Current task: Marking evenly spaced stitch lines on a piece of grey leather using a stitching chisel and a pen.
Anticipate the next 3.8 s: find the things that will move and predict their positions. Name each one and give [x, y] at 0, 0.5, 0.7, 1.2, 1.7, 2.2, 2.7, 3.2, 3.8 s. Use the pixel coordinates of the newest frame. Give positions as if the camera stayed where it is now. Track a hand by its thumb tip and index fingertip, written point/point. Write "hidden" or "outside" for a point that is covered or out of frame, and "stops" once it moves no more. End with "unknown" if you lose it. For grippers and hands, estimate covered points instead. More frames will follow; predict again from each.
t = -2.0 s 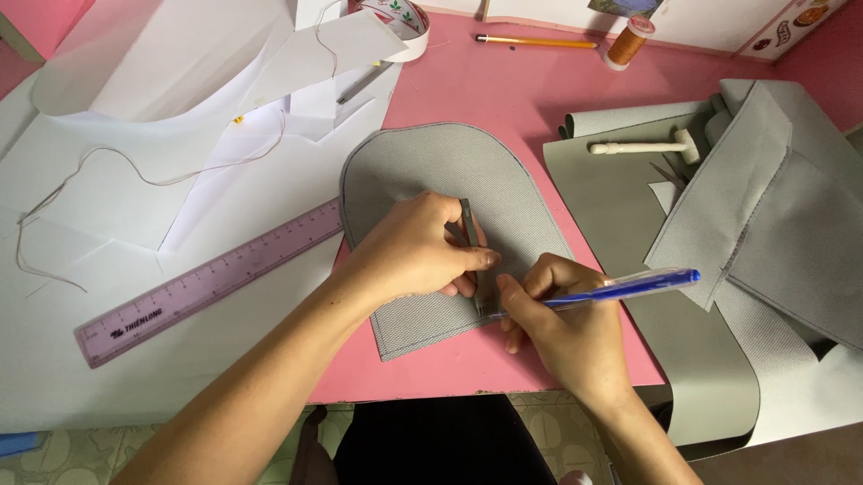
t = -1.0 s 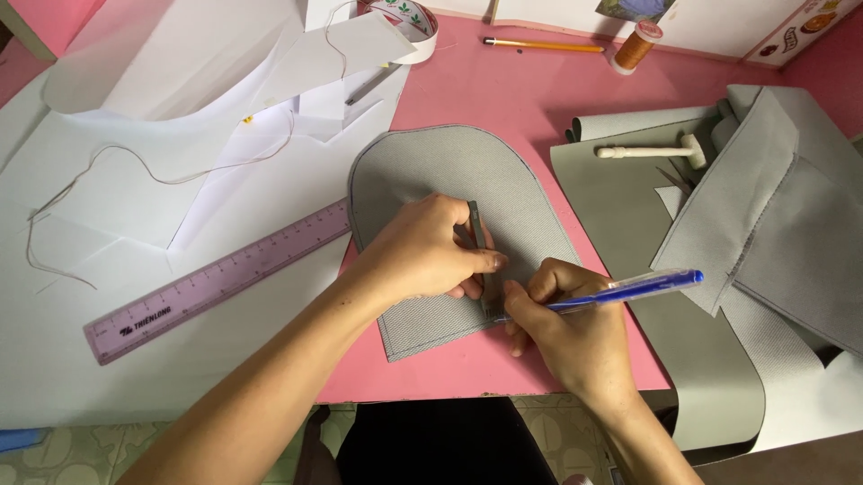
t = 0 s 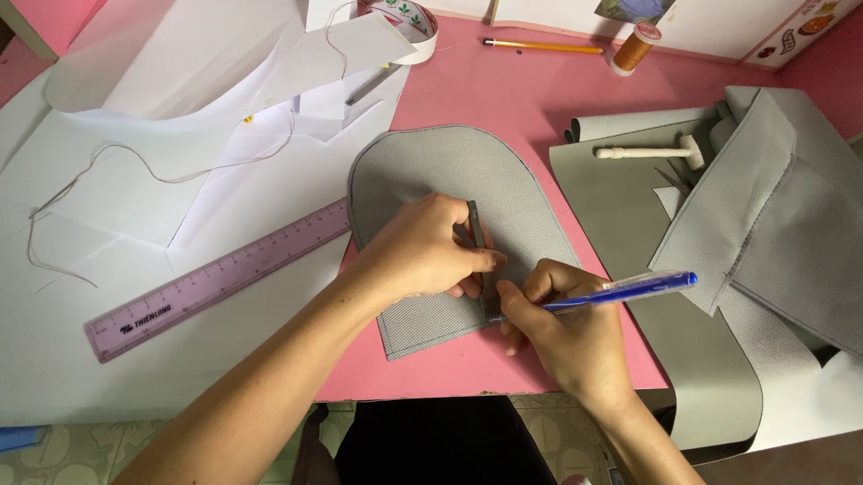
blue ballpoint pen: [596, 298] [616, 287] [641, 288] [638, 285] [630, 285] [629, 285] [627, 289] [601, 301] [591, 306]
metal stitching chisel: [481, 261] [479, 256] [478, 249] [469, 262] [467, 261] [467, 265] [466, 266] stops
left hand: [497, 265]/[486, 255] [497, 261]/[487, 254] [494, 247]/[484, 242] [483, 266]/[475, 259] [483, 266]/[476, 258] [481, 270]/[475, 262] [482, 271]/[472, 264] [491, 268]/[473, 266] [480, 272]/[467, 265]
right hand: [492, 290]/[517, 324] [521, 267]/[545, 298] [564, 236]/[582, 281] [552, 236]/[575, 279] [540, 243]/[563, 284] [533, 244]/[555, 283] [527, 248]/[551, 289] [503, 285]/[540, 322] [498, 290]/[517, 320]

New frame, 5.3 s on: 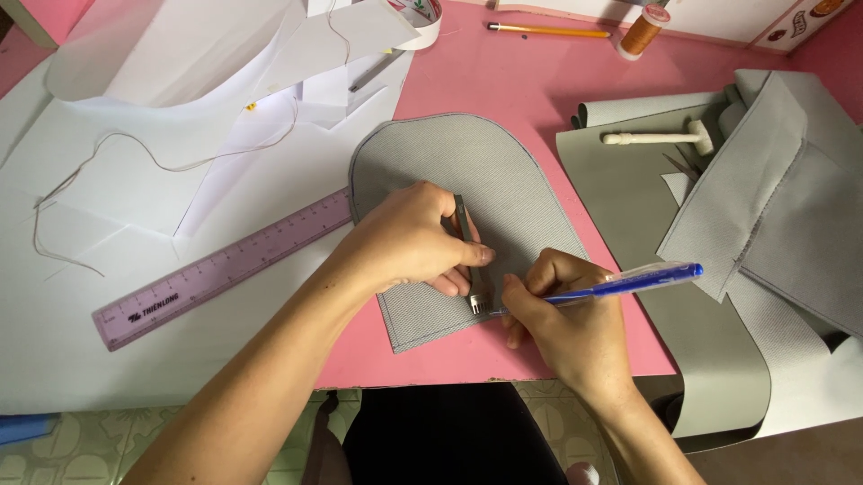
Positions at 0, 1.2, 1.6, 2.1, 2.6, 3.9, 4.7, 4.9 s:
right hand: [502, 283]/[519, 312] [490, 283]/[517, 316] [495, 285]/[515, 317] [496, 282]/[522, 313] [487, 282]/[514, 312] [489, 284]/[512, 318] [485, 283]/[503, 313] [482, 283]/[499, 314]

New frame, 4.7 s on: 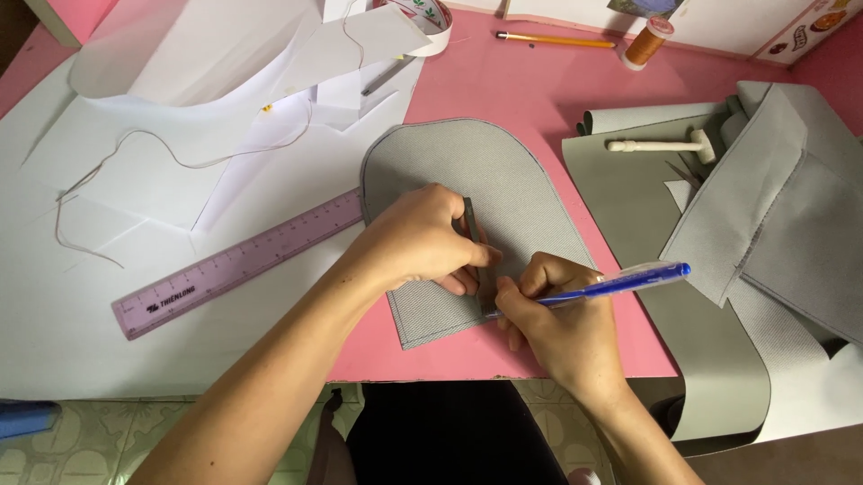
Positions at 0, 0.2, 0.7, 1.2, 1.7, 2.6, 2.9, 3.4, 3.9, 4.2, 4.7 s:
blue ballpoint pen: [588, 292] [588, 292] [588, 292] [654, 231] [649, 192] [640, 283] [635, 284] [632, 284] [621, 283] stops
metal stitching chisel: [477, 256] [477, 256] [479, 256] [485, 251] [493, 242] stops
left hand: [491, 257]/[469, 246] [491, 259]/[469, 245] [491, 258]/[470, 246] [504, 251]/[489, 244] [514, 237]/[497, 231] [510, 240]/[497, 232] [511, 242]/[498, 237] stops
right hand: [491, 284]/[510, 313] [489, 283]/[506, 314] [492, 283]/[510, 314] [579, 190]/[600, 230] [568, 150]/[590, 193] [550, 264]/[563, 293] [547, 265]/[558, 298] [547, 263]/[557, 297] [519, 269]/[542, 302] stops

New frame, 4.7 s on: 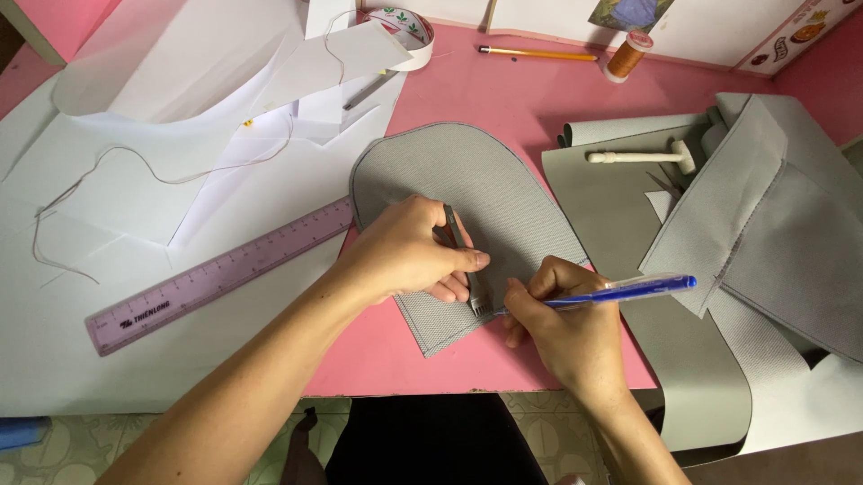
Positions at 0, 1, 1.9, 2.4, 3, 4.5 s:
blue ballpoint pen: [593, 296] [592, 299] [610, 302] [587, 296] stops
right hand: [500, 285]/[520, 317] [498, 283]/[517, 316] [515, 283]/[527, 314] [491, 282]/[511, 316] [486, 284]/[511, 319] [483, 287]/[509, 318]

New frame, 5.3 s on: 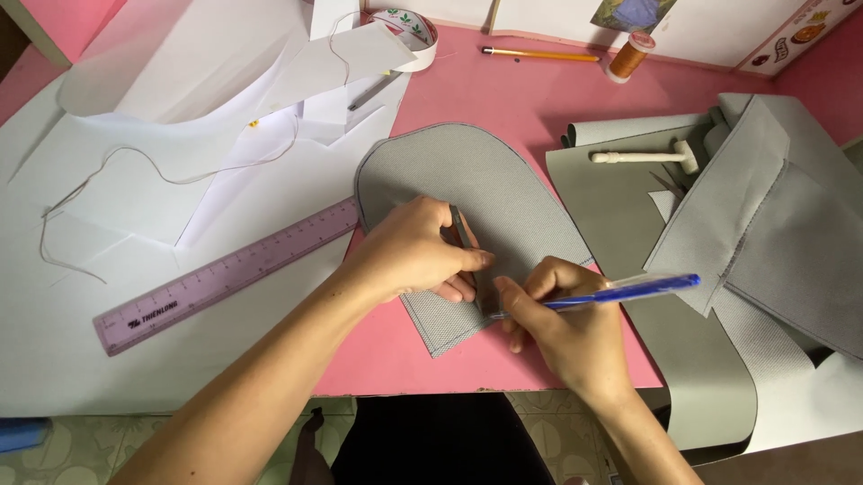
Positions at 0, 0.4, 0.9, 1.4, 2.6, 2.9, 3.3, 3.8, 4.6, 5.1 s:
blue ballpoint pen: [596, 296] [585, 295] [587, 294] [625, 290] [608, 301] [589, 293] [582, 296] stops
metal stitching chisel: [472, 261] [471, 262] [472, 264] [470, 258] [457, 269] stops
left hand: [489, 261]/[475, 256] [489, 263]/[474, 256] [491, 264]/[475, 256] [492, 257]/[476, 253] [482, 272]/[464, 265] [470, 272]/[465, 265] stops
right hand: [488, 286]/[518, 317] [486, 289]/[514, 318] [491, 292]/[515, 320] [533, 246]/[554, 286] [497, 291]/[541, 316] [488, 287]/[518, 314] [493, 292]/[514, 320] stops

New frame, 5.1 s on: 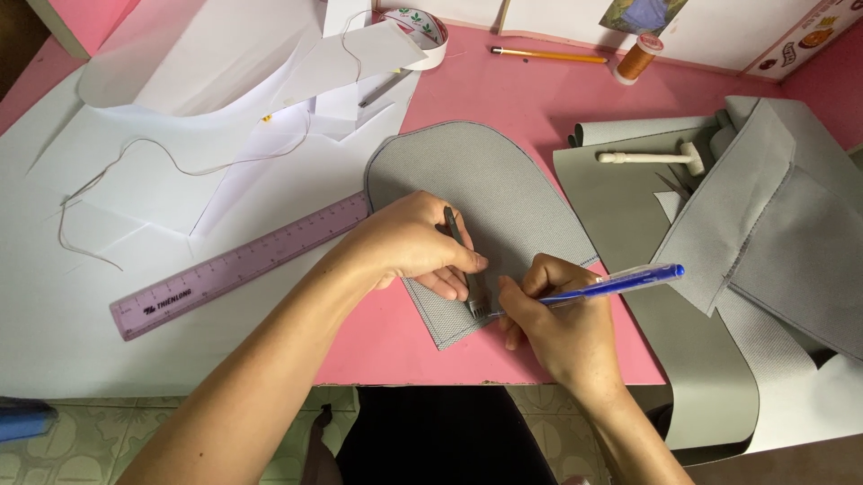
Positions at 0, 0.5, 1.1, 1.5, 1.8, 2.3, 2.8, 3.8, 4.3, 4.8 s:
blue ballpoint pen: [587, 292] [591, 293] [582, 292] [583, 292] [597, 297] [579, 292] [579, 292] [575, 292] [585, 289] [607, 280]
right hand: [500, 285]/[515, 315] [500, 284]/[518, 311] [496, 287]/[517, 314] [496, 284]/[516, 314] [497, 284]/[518, 316] [488, 287]/[513, 315] [488, 288]/[512, 315] [485, 289]/[508, 315] [495, 281]/[519, 302] [514, 253]/[532, 285]

